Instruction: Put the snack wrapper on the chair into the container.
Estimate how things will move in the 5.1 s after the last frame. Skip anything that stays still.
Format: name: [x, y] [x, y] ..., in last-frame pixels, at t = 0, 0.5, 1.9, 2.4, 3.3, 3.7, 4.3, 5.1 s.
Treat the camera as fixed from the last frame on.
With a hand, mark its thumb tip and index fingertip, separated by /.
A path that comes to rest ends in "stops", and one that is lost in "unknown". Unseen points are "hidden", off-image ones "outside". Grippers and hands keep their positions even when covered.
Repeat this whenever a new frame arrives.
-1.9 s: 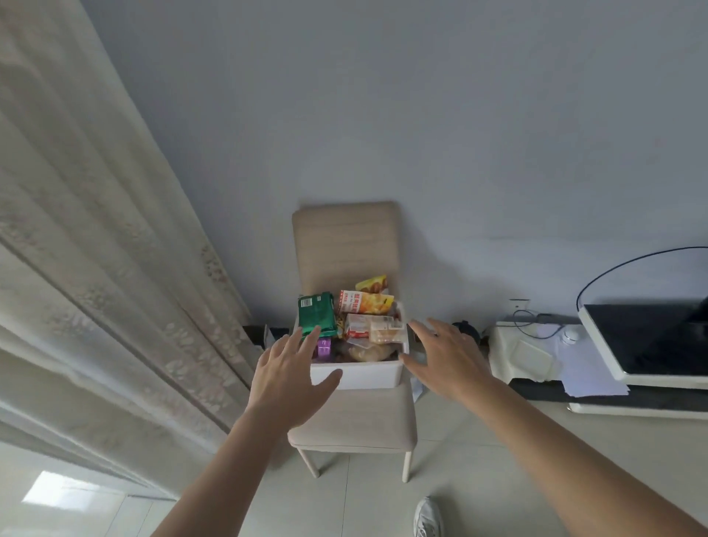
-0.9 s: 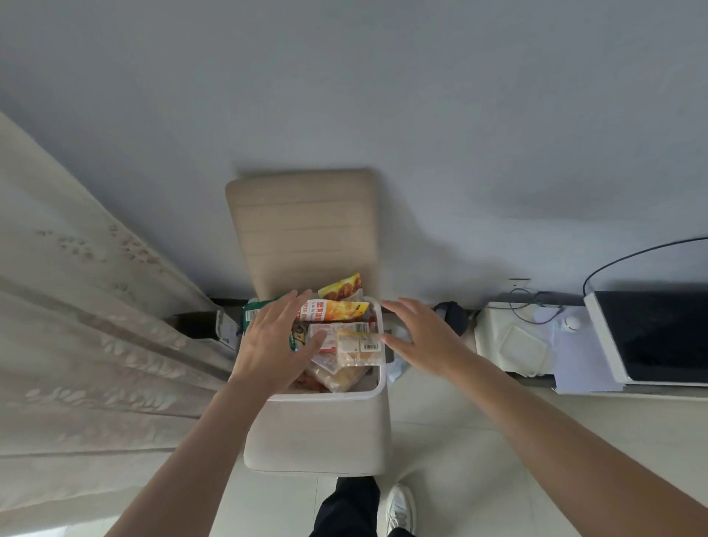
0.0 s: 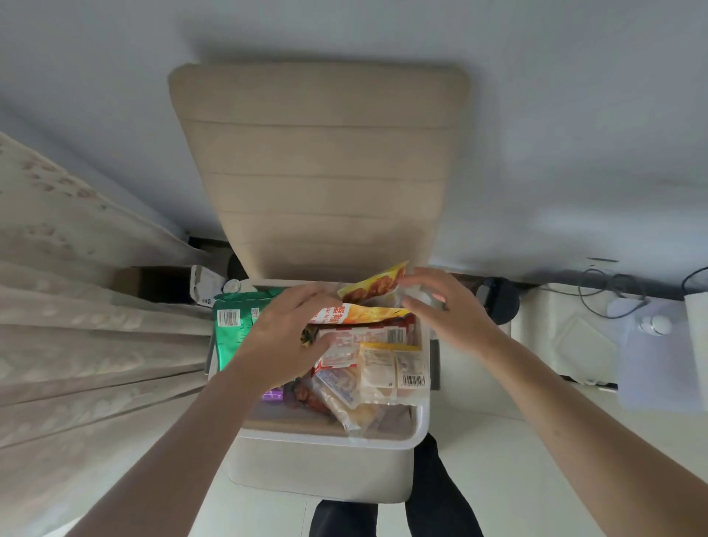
orange and white snack pouch: [357, 314] [366, 315] [366, 284] [5, 41] hidden hidden hidden hidden
yellow and white snack pouch with meat picture: [374, 285] [371, 284] [429, 214] [605, 90] hidden hidden hidden hidden
left hand: [332, 337]/[338, 301] [337, 333]/[347, 323] [322, 307]/[345, 280] unknown
right hand: [400, 299]/[394, 284] [389, 295]/[381, 290] [439, 237]/[429, 199] [591, 160]/[642, 6] unknown

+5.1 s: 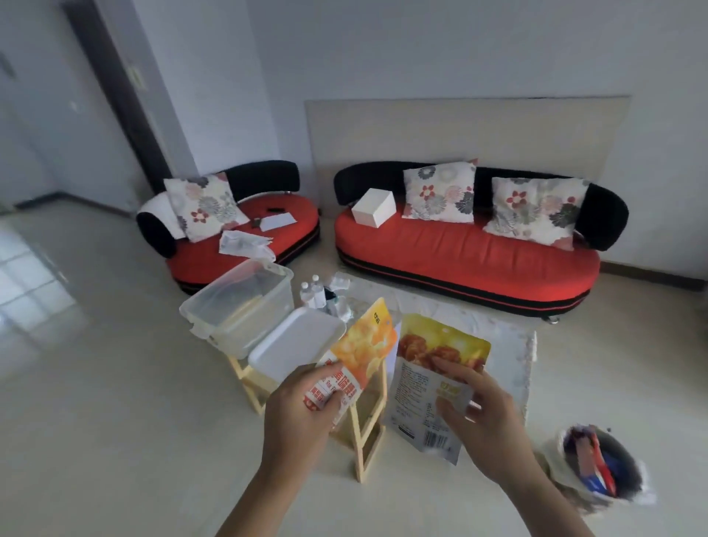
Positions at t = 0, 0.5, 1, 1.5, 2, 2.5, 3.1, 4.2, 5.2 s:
orange and white snack pouch: [354, 358] [238, 316] [114, 278] [87, 270] [138, 237] [201, 251] [210, 258] [188, 277] hidden
yellow and white snack pouch with meat picture: [434, 384] [312, 327] [196, 295] [155, 271] [189, 238] [223, 261] [217, 267] [207, 274] hidden
left hand: [340, 397]/[343, 367] [244, 358]/[237, 332] [133, 316]/[126, 294] [102, 302]/[96, 286] [139, 266]/[138, 248] [197, 274]/[199, 259] [209, 276]/[213, 268] [212, 262]/[242, 257] [83, 485]/[172, 478]
right hand: [441, 404]/[436, 370] [329, 346]/[315, 318] [218, 313]/[206, 288] [175, 287]/[163, 266] [199, 254]/[192, 234] [226, 275]/[228, 259] [218, 279]/[227, 267] [219, 278]/[247, 277] outside

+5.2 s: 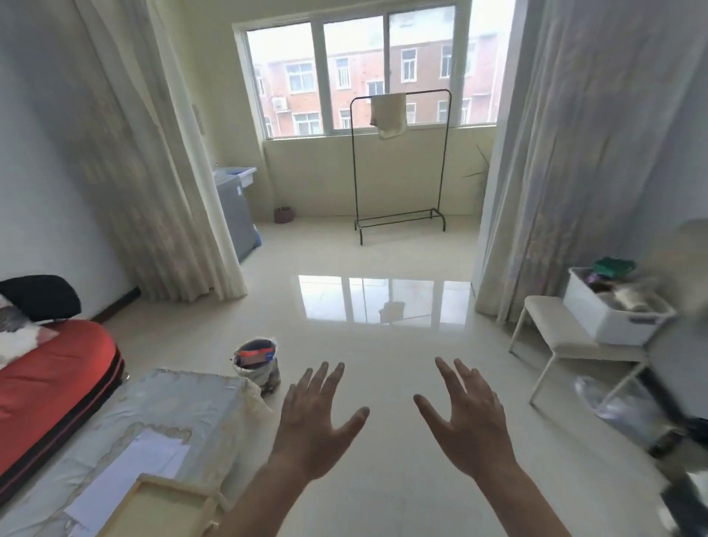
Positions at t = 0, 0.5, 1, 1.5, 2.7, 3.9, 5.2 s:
left hand: [364, 406]/[340, 357] [514, 359]/[494, 315] [553, 276]/[538, 256] [576, 256]/[564, 235] [590, 218]/[585, 206] [625, 224]/[627, 216] [620, 274]/[625, 261]
right hand: [423, 396]/[440, 357] [572, 368]/[589, 342] [596, 283]/[618, 270] [613, 255]/[639, 247] [612, 225]/[634, 226] [643, 239]/[667, 245] [618, 287]/[637, 298]

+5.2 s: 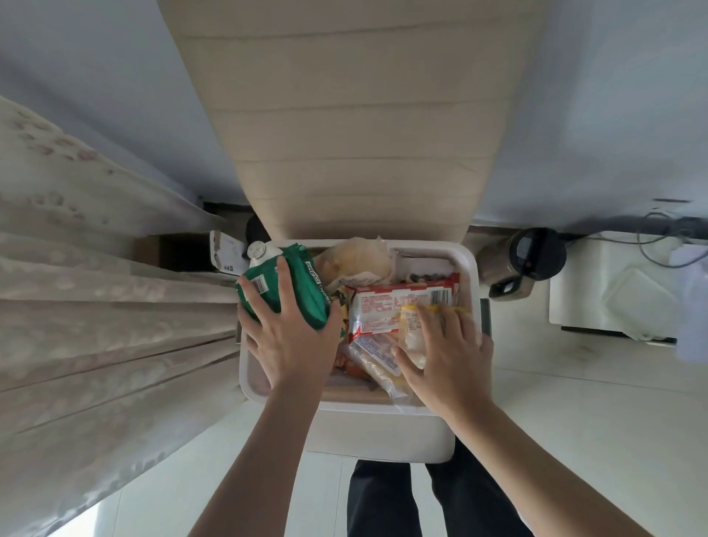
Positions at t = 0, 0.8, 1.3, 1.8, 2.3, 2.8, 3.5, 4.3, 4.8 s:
green snack packet: [285, 288] [288, 293] [367, 274] outside hidden hidden hidden hidden hidden
clear pastry packet with yellow edge: [429, 332] [436, 335] [660, 293] hidden hidden hidden hidden hidden hidden
left hand: [334, 305]/[281, 264] [331, 320]/[292, 265] [463, 334]/[387, 190] unknown
right hand: [397, 347]/[424, 307] [413, 349]/[429, 318] [618, 324]/[627, 239] unknown

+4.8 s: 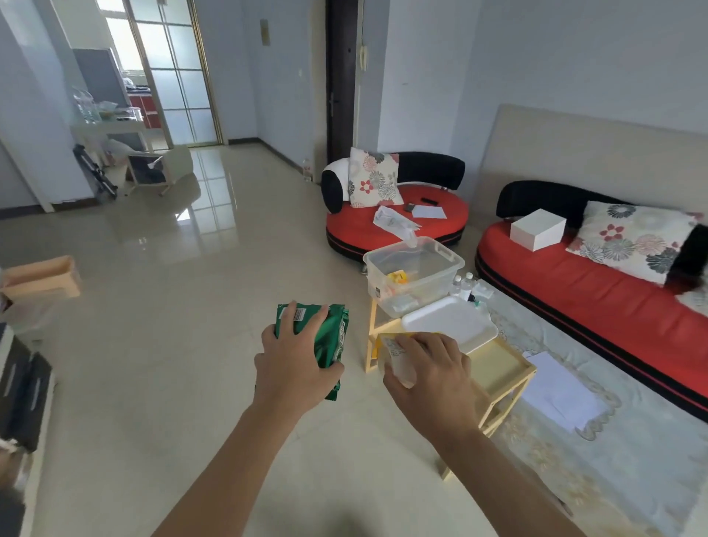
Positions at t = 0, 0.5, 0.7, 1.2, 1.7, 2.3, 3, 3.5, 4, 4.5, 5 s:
green snack packet: [315, 343] [307, 284] [321, 261] [359, 242] [381, 217] [396, 235] [387, 265] [387, 265] [387, 265] [387, 265] hidden
clear pastry packet with yellow edge: [403, 358] [385, 294] [392, 272] [413, 257] [415, 233] [416, 249] [405, 275] [405, 275] [405, 275] [405, 275] hidden
left hand: [336, 358]/[323, 302] [325, 286]/[316, 248] [339, 260]/[331, 227] [370, 239]/[368, 213] [383, 215]/[391, 194] [396, 233]/[407, 216] [397, 242]/[405, 232] [401, 231]/[412, 222] [405, 237]/[429, 228] [404, 278]/[440, 275] [364, 440]/[425, 461]
right hand: [390, 371]/[399, 346] [379, 293]/[385, 276] [385, 268]/[391, 252] [404, 247]/[410, 237] [401, 216]/[412, 214] [404, 230]/[416, 230] [392, 248]/[412, 252] [407, 237]/[431, 238] [418, 233]/[446, 239] [412, 291]/[440, 309] [348, 470]/outside

